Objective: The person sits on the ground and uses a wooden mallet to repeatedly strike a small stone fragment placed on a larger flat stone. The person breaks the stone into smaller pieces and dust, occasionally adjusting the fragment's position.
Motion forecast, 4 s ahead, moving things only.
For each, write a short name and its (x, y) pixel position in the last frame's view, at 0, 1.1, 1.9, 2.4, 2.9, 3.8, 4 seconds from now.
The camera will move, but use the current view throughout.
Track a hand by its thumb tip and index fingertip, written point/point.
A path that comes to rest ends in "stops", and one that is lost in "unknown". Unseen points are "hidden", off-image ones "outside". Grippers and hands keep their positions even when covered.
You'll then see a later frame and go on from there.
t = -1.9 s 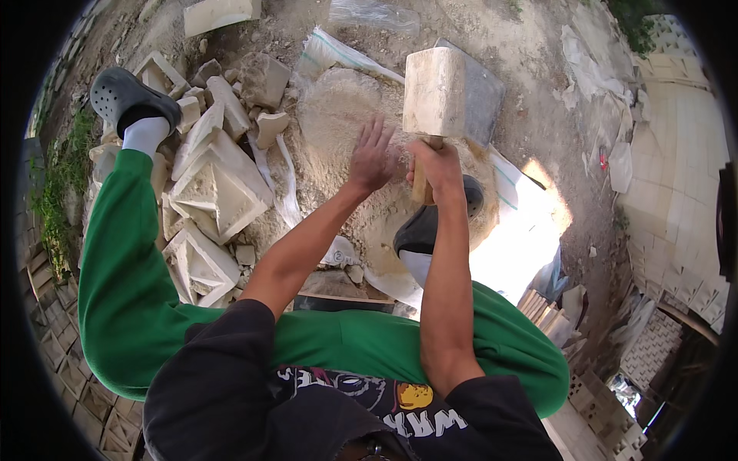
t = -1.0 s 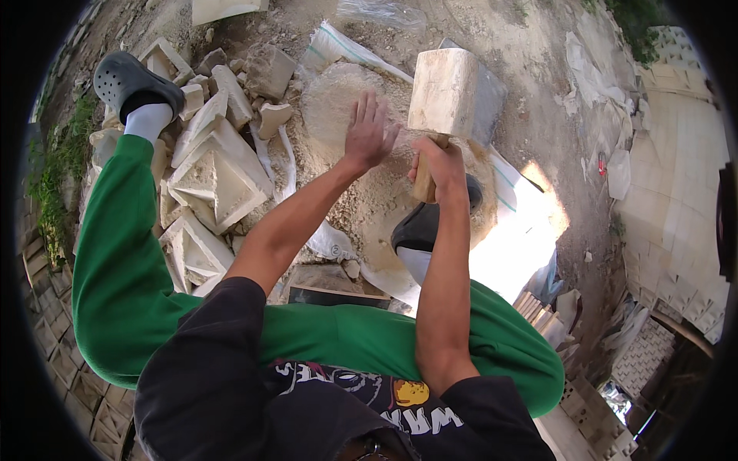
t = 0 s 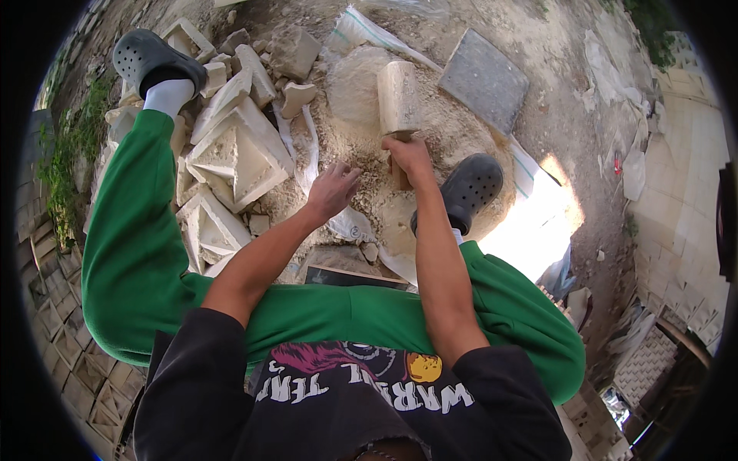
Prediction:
wooden mallet: (399, 111) (399, 111) (423, 103) (418, 98) (412, 57) (378, 105) (393, 96)
left hand: (357, 186)/(357, 174) (374, 203)/(373, 192) (361, 79)/(356, 91) (357, 58)/(359, 66) (365, 108)/(343, 66) (316, 103)/(315, 89) (320, 105)/(319, 93)
right hand: (385, 145)/(389, 149) (384, 146)/(387, 152) (404, 134)/(404, 141) (398, 134)/(400, 140) (387, 96)/(406, 85) (367, 141)/(381, 149) (378, 131)/(385, 140)

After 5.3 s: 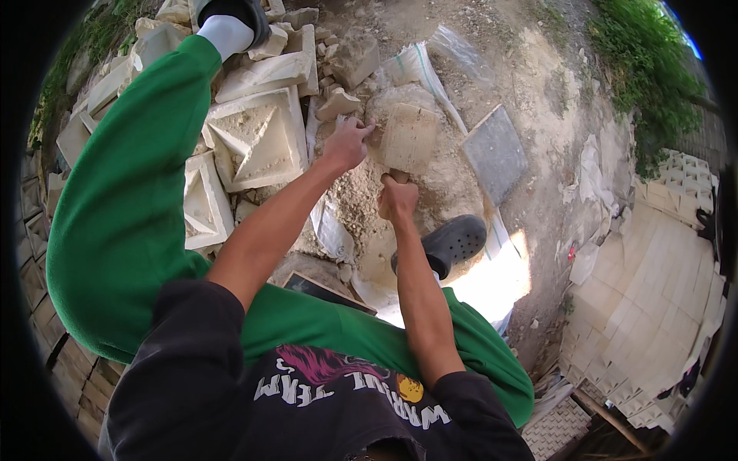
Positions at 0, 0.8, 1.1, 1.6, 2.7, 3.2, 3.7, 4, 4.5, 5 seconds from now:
wooden mallet: (407, 148) (420, 156) (446, 170) (447, 172) (445, 162) (436, 137) (423, 133) (411, 134) (413, 142) (420, 173)
left hand: (360, 145)/(373, 129) (360, 144)/(371, 123) (380, 141)/(371, 108) (404, 128)/(395, 93) (401, 161)/(403, 132) (353, 157)/(357, 143) (329, 163)/(331, 153) (362, 180)/(363, 170) (356, 92)/(355, 83) (347, 132)/(347, 120)
right hand: (384, 180)/(384, 191) (393, 182)/(392, 191) (412, 187)/(410, 194) (413, 184)/(411, 189) (414, 180)/(411, 185) (400, 164)/(417, 157) (391, 158)/(407, 157) (388, 163)/(401, 162) (390, 170)/(393, 174) (389, 186)/(387, 193)

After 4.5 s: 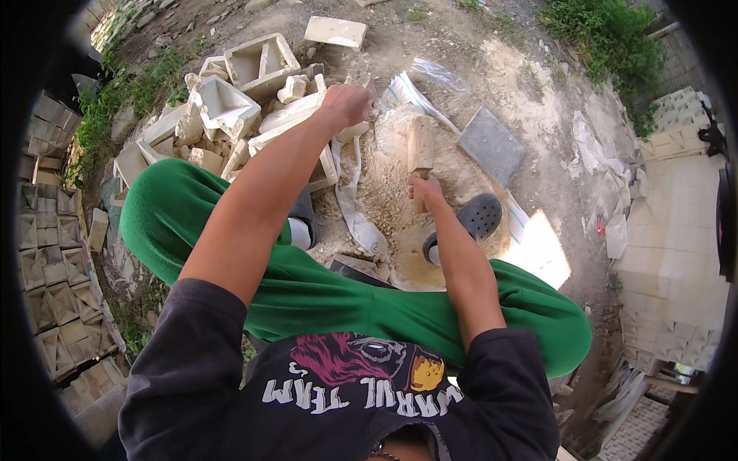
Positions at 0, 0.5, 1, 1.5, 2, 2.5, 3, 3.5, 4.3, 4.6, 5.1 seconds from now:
wooden mallet: (421, 152) (432, 174) (433, 170) (405, 191) (403, 192) (409, 190) (406, 195) (452, 186) (456, 158) (422, 154) (402, 183)
left hand: (363, 109)/(362, 104) (366, 152)/(364, 144) (379, 173)/(384, 149) (374, 173)/(383, 152) (373, 171)/(381, 152) (384, 155)/(386, 136) (383, 151)/(387, 130) (420, 178)/(425, 155) (419, 181)/(422, 162) (374, 146)/(371, 124) (352, 141)/(338, 125)
right hand: (408, 179)/(411, 184) (409, 189)/(409, 197) (409, 189)/(409, 198) (393, 212)/(401, 216) (389, 212)/(395, 219) (391, 210)/(398, 213) (392, 217)/(397, 221) (423, 201)/(421, 205) (433, 180)/(433, 185) (408, 178)/(411, 185) (388, 208)/(393, 211)

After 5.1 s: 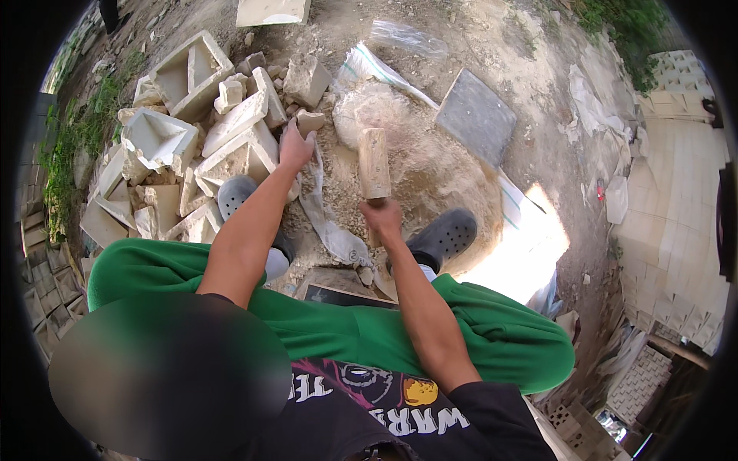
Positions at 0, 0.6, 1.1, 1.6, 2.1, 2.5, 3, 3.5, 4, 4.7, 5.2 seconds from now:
wooden mallet: (375, 173) (380, 180) (377, 181) (364, 177) (380, 177) (403, 170) (397, 146) (401, 145) (411, 143) (394, 139) (388, 136)
small cream stone fragment: (309, 121) (329, 106) (351, 135) (351, 128) (374, 119) (370, 132) (365, 131) (360, 129) (358, 131) (358, 131) (350, 129)
left hand: (311, 132)/(293, 117) (325, 116)/(313, 112) (346, 132)/(329, 115) (351, 140)/(343, 116) (350, 127)/(356, 113) (361, 150)/(347, 126) (355, 152)/(345, 122) (354, 151)/(345, 120) (355, 150)/(345, 120) (354, 151)/(344, 121) (345, 150)/(337, 118)
right hand: (362, 204)/(369, 205) (365, 208)/(367, 211) (359, 207)/(361, 209) (351, 201)/(354, 205) (360, 206)/(364, 208) (377, 195)/(381, 198) (381, 175)/(387, 176) (380, 175)/(386, 177) (388, 173)/(391, 174) (385, 175)/(389, 182) (380, 172)/(384, 177)

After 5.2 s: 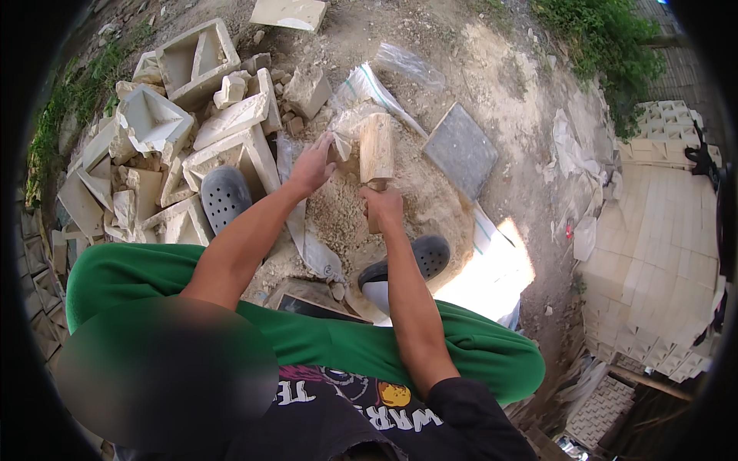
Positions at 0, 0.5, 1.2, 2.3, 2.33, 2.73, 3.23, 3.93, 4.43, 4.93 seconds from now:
wooden mallet: (376, 158) (379, 155) (386, 140) (368, 154) (361, 147) (366, 160) (367, 174) (373, 150) (377, 148) (390, 154)
small cream stone fragment: (341, 146) (342, 149) (341, 149) (342, 151) (339, 151) (343, 148) (336, 152) (317, 165) (318, 164) (313, 167)
left hand: (333, 165)/(329, 133) (335, 165)/(336, 133) (333, 164)/(333, 135) (331, 168)/(333, 143) (330, 169)/(332, 143) (336, 166)/(337, 141) (333, 165)/(335, 138) (313, 183)/(312, 158) (325, 186)/(332, 166) (347, 186)/(344, 173)
right hand: (364, 192)/(367, 197) (365, 187)/(369, 194) (360, 172)/(365, 175) (352, 185)/(361, 184) (354, 185)/(362, 184) (354, 193)/(362, 193) (358, 200)/(364, 201) (361, 186)/(368, 191) (365, 184)/(369, 191) (374, 188)/(374, 195)

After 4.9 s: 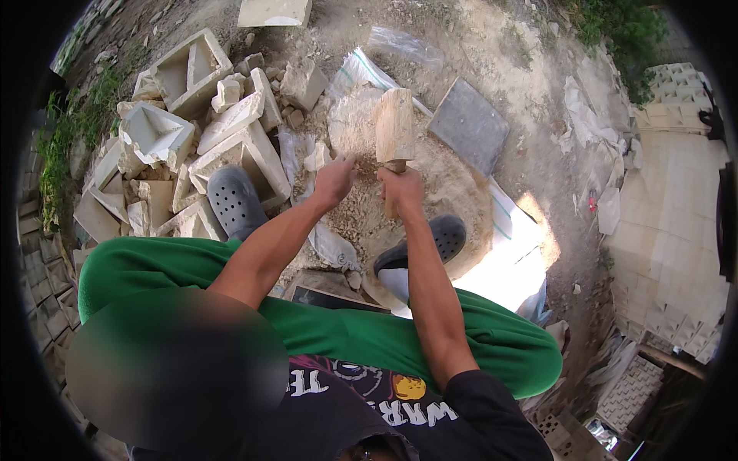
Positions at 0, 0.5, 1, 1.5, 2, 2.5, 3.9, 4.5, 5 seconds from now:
wooden mallet: (394, 136) (384, 130) (382, 119) (395, 150) (413, 124) (400, 131) (377, 153) (379, 134) (406, 148)
left hand: (356, 173)/(353, 161) (351, 177)/(349, 169) (342, 192)/(344, 185) (358, 188)/(349, 178) (330, 148)/(320, 133) (330, 170)/(316, 147) (331, 173)/(311, 152) stops
right hand: (381, 171)/(383, 179) (376, 168)/(381, 174) (371, 160)/(380, 164) (383, 183)/(385, 189) (393, 164)/(398, 167) (378, 169)/(386, 168) (369, 187)/(377, 195) (368, 172)/(379, 171) (385, 181)/(388, 186)

